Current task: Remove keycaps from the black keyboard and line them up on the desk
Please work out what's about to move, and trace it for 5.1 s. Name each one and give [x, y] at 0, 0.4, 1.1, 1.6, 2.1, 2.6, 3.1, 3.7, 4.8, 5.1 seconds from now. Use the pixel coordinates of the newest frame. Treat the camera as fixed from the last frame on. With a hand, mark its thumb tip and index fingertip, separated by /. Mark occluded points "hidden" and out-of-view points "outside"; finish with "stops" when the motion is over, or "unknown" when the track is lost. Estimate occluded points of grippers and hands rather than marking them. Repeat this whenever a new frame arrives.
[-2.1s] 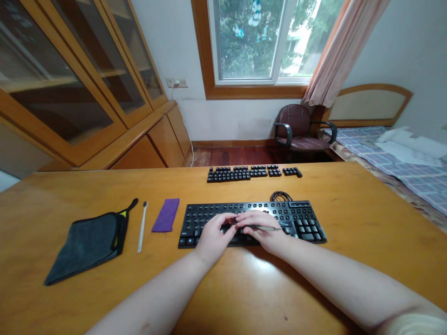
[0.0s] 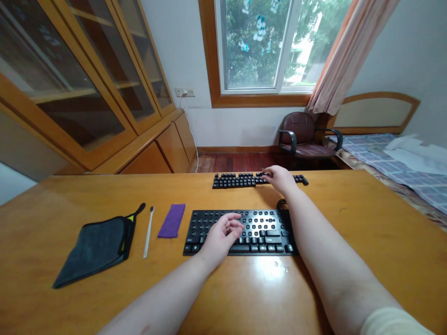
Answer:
black keyboard: [254, 232] [254, 232] [254, 232] [254, 232] [254, 232] [255, 235] [245, 232] stops
wire keycap puller: [265, 174] [263, 181] hidden hidden hidden [273, 191] [256, 216] [255, 228] [259, 218] [258, 222]
black keycap: [264, 179] [259, 187] stops
black keycap: hidden hidden hidden hidden hidden hidden [251, 230] [249, 236] [245, 227] [241, 228]
left hand: [242, 227]/[240, 217] [241, 228]/[240, 217] [241, 227]/[241, 217] [241, 228]/[241, 217] [241, 229]/[241, 218] [254, 266]/[259, 240] [242, 256]/[244, 243] [254, 270]/[261, 241] [245, 236]/[244, 223] [242, 232]/[244, 224]
right hand: [263, 174]/[263, 172] [260, 189]/[261, 186] [259, 186]/[260, 183] [259, 186]/[259, 183] [258, 186]/[259, 183] [271, 180]/[263, 192] [251, 219]/[252, 220] [250, 238]/[249, 237] [250, 221]/[246, 224] [248, 226]/[244, 227]

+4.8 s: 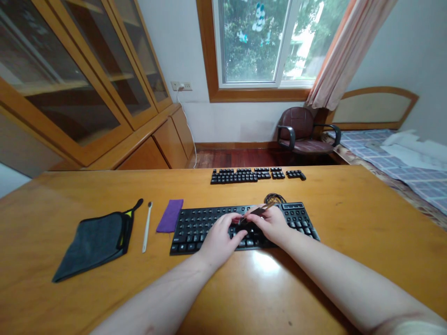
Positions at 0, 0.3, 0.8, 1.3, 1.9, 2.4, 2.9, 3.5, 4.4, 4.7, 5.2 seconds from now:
wire keycap puller: [256, 213] [255, 217] [255, 218] [255, 215] [255, 219] [255, 219] [253, 223] [256, 216] [266, 175] stops
black keycap: [242, 221] [238, 223] [237, 223] [238, 221] [236, 219] [236, 221] [235, 221] [250, 215] [259, 182] stops
left hand: [243, 231]/[242, 218] [239, 227]/[241, 219] [239, 226]/[242, 218] [236, 225]/[241, 216] [234, 223]/[239, 215] [236, 224]/[241, 218] [237, 223]/[241, 215] [237, 223]/[237, 210] stops
right hand: [247, 216]/[244, 219] [245, 221]/[242, 222] [245, 222]/[242, 221] [247, 217]/[241, 219] [245, 219]/[240, 218] [244, 220]/[239, 220] [242, 227]/[235, 225] [250, 216]/[241, 209] [264, 185]/[264, 182] stops

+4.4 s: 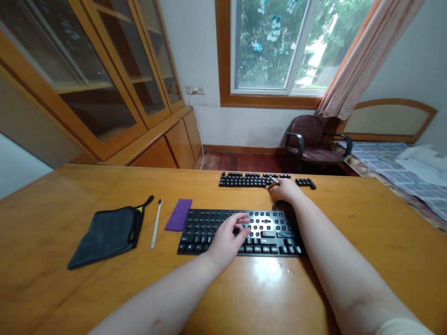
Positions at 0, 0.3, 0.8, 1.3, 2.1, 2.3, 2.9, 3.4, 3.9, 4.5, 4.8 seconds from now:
wire keycap puller: [275, 181] [275, 184] [274, 184] [276, 181] [279, 176] [279, 174] [269, 210] [256, 226] [262, 231] [261, 215] [260, 217]
left hand: [247, 230]/[247, 217] [247, 230]/[247, 216] [247, 229]/[247, 217] [248, 230]/[248, 217] [248, 232]/[249, 221] [252, 240]/[256, 228] [250, 253]/[252, 235] [258, 274]/[269, 242] [255, 264]/[263, 242] [255, 263]/[266, 241] [255, 263]/[266, 240]
right hand: [272, 191]/[272, 189] [271, 191]/[273, 187] [271, 189]/[271, 187] [270, 187]/[270, 186] [269, 185]/[269, 185] [275, 173]/[275, 177] [261, 214]/[262, 219] [249, 230]/[254, 234] [255, 237]/[255, 238] [257, 218]/[255, 218] [258, 218]/[259, 225]

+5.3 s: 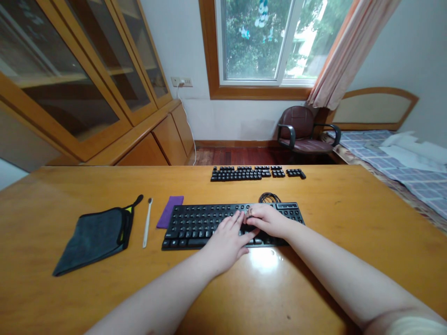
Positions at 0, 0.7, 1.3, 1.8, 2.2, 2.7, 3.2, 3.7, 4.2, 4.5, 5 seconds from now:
wire keycap puller: [249, 216] [250, 220] [252, 221] [263, 202] [257, 213] [267, 198] [249, 218] [275, 175] stops
wide black keycap: hidden hidden hidden [254, 217] [242, 226] [240, 224] [240, 220] [269, 182] [266, 180] stops
left hand: [247, 252]/[258, 229] [248, 252]/[259, 229] [248, 253]/[260, 231] [245, 233]/[248, 219] [248, 235]/[250, 222] [245, 230]/[246, 220] [241, 223]/[242, 212] [239, 223]/[243, 221] stops
right hand: [246, 222]/[246, 227] [247, 226]/[248, 230] [251, 225]/[249, 230] [260, 203]/[253, 210] [259, 214]/[248, 216] [267, 196]/[258, 199] [246, 226]/[241, 219] [273, 183]/[274, 180] [269, 181]/[270, 179] stops

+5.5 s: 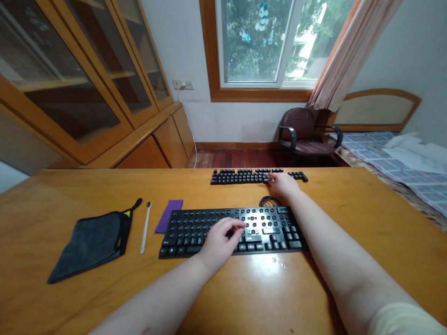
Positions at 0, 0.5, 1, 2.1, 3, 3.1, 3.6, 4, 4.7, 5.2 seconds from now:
wire keycap puller: [272, 179] [272, 178] [275, 172] [250, 161] [245, 166] [245, 166] [244, 170] stops
right hand: [270, 181]/[270, 182] [270, 179]/[270, 181] [273, 171]/[273, 175] [254, 163]/[253, 163] [252, 165]/[250, 165] [253, 165]/[251, 166] [253, 168]/[251, 169] stops

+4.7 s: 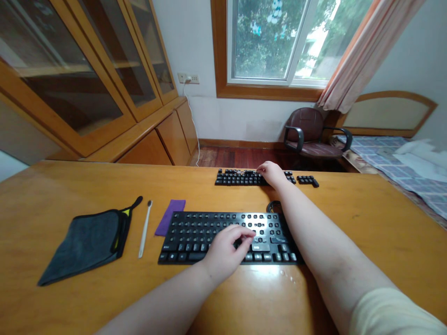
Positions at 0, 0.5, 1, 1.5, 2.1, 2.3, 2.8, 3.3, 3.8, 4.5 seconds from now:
wire keycap puller: [249, 172] [249, 172] [249, 173] [249, 172] [249, 172] [249, 172] [249, 170] [250, 170] [237, 177] [234, 218]
left hand: [249, 238]/[255, 238] [249, 239]/[255, 238] [249, 238]/[255, 237] [249, 238]/[255, 237] [250, 239]/[255, 238] [250, 239]/[255, 237] [249, 239]/[255, 237] [250, 239]/[256, 238] [235, 220]/[227, 203] [227, 215]/[231, 214]
right hand: [258, 170]/[257, 171] [258, 171]/[256, 172] [258, 171]/[256, 172] [259, 172]/[257, 172] [259, 172]/[257, 173] [259, 172]/[257, 173] [260, 169]/[257, 169] [260, 168]/[258, 169] [251, 171]/[249, 172] [246, 154]/[247, 157]

